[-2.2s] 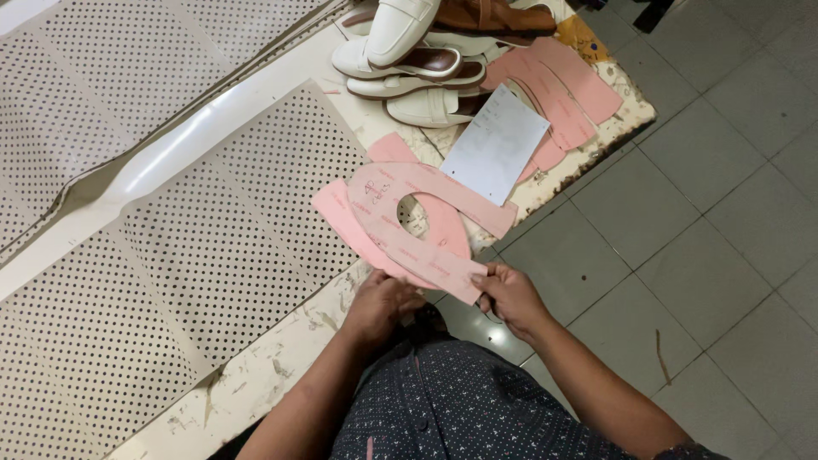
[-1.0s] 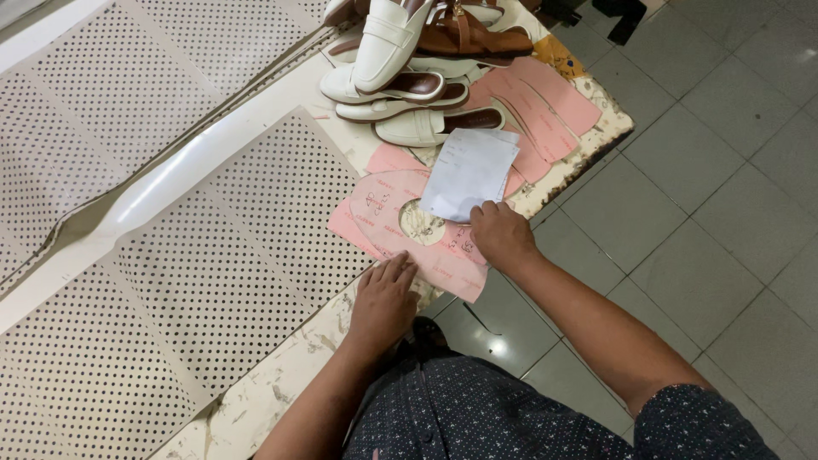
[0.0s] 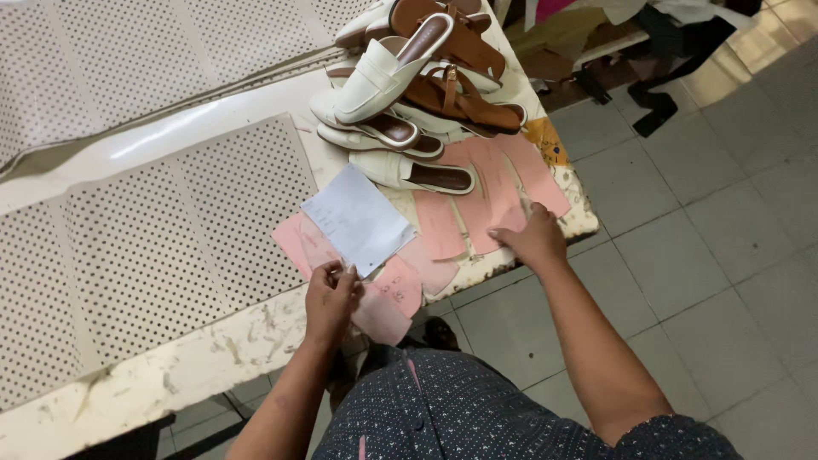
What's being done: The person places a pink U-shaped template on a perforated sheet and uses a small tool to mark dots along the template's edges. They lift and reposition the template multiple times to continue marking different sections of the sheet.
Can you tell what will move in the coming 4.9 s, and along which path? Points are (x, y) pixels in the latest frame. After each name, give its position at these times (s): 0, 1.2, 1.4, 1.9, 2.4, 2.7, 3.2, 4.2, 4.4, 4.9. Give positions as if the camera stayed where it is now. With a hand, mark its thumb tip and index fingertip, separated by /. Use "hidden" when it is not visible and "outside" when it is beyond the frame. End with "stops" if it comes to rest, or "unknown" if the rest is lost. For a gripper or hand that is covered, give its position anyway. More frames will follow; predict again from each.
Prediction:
pink U-shaped template marked 38: (486, 179) (501, 230) (502, 231) (564, 216) (570, 171) (411, 205) (146, 417) outside outside (61, 342)
pink U-shaped template marked 37: hidden (467, 218) (452, 233) (482, 234) (464, 192) (460, 185) (460, 185) hidden hidden hidden
thin gold marking tool: (525, 203) (588, 329) (612, 291) (676, 294) (687, 267) (534, 254) (278, 327) hidden hidden hidden
left hand: (352, 269)/(341, 264) (459, 218)/(448, 202) (459, 273)/(446, 283) (472, 316)/(477, 323) (451, 266)/(441, 265) (368, 278)/(389, 269) outside/(179, 453) outside outside outside
right hand: (492, 229)/(530, 201) (584, 290)/(586, 297) (586, 289)/(583, 295) (658, 287)/(647, 285) (665, 259)/(652, 270) (519, 255)/(514, 260) (261, 336)/(260, 314) (70, 396)/(83, 387) (75, 378)/(95, 376) (109, 363)/(144, 354)

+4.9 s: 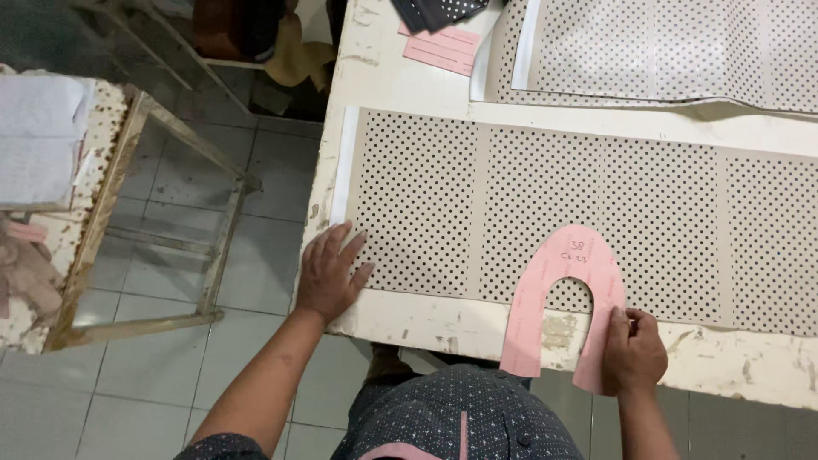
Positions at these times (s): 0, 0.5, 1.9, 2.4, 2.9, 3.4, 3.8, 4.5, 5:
pink U-shaped template marked 38: (573, 266) (587, 266) (526, 220) (435, 175) (426, 173) (421, 170) stops
thin gold marking tool: hidden hidden hidden (501, 234) (495, 250) (489, 266) (485, 279) stops
left hand: (370, 263)/(361, 234) (379, 270)/(368, 238) (374, 241)/(373, 212) (363, 240)/(368, 215) (360, 244)/(367, 219) (350, 241)/(361, 218) (349, 243)/(357, 218) (348, 252)/(357, 228) (349, 253)/(357, 229)
right hand: (617, 311)/(628, 314) (627, 304)/(639, 316) (560, 279)/(561, 272) (481, 238)/(498, 229) (458, 291)/(479, 248) (460, 289)/(472, 251) (460, 285)/(468, 250) (459, 287)/(467, 252) (470, 282)/(471, 251)

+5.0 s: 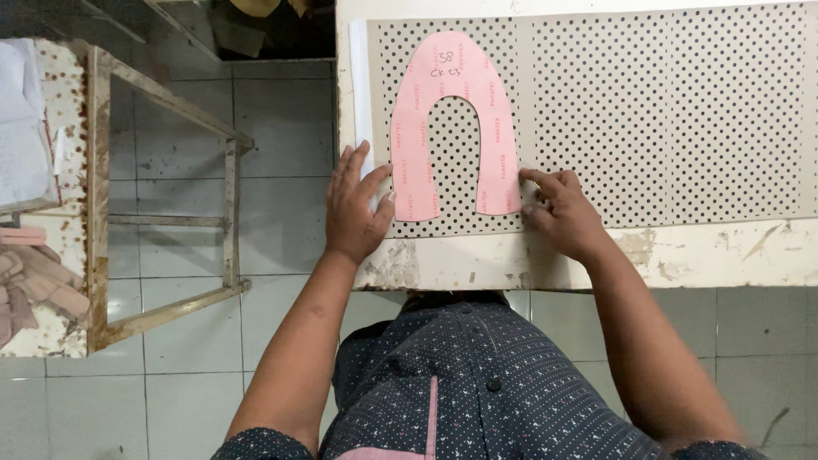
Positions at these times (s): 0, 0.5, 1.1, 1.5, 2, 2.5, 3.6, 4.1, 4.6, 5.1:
right hand: (526, 210)/(522, 175) (522, 213)/(519, 180) (514, 221)/(518, 182) (513, 220)/(518, 184) (515, 222)/(520, 186) stops

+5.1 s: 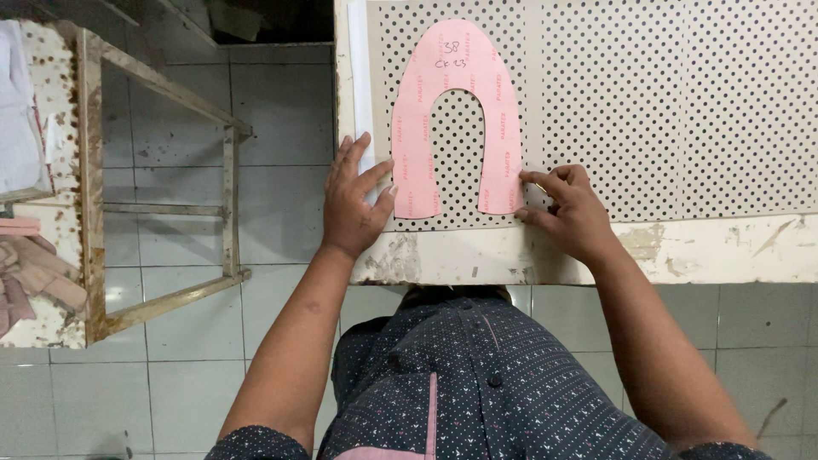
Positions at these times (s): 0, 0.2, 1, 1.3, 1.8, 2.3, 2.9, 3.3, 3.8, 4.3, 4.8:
right hand: (519, 217)/(525, 176) (520, 215)/(525, 176) (518, 212)/(524, 175) (519, 212)/(524, 175) (520, 214)/(524, 178) (521, 214)/(525, 178) (523, 215)/(528, 178) (522, 210)/(527, 177) (539, 207)/(537, 179) (523, 214)/(529, 178) (527, 210)/(532, 175)

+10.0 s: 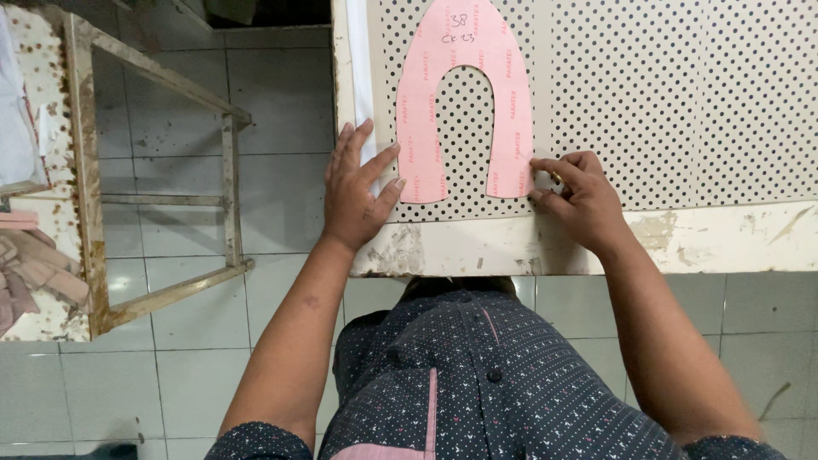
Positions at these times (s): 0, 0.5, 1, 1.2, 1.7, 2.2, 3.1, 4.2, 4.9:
pink U-shaped template marked 38: (463, 55) (463, 52) (463, 54) (463, 54) (465, 53) (464, 54) (436, 73) (393, 86) (393, 86)
thin gold marking tool: (556, 178) (557, 175) (557, 176) (557, 176) (560, 176) (560, 176) (526, 193) (342, 205) (330, 150)
left hand: (402, 185)/(398, 153) (400, 183)/(398, 152) (402, 185)/(399, 154) (402, 185)/(399, 155) (403, 185)/(400, 156) (403, 186)/(400, 158) (485, 187)/(442, 136) (481, 198)/(438, 166) (467, 194)/(426, 155)
right hand: (533, 197)/(535, 165) (533, 194)/(535, 163) (533, 196)/(534, 163) (533, 196)/(534, 165) (535, 196)/(536, 166) (535, 196)/(534, 168) (515, 209)/(510, 181) (326, 220)/(330, 214) (320, 155)/(325, 154)

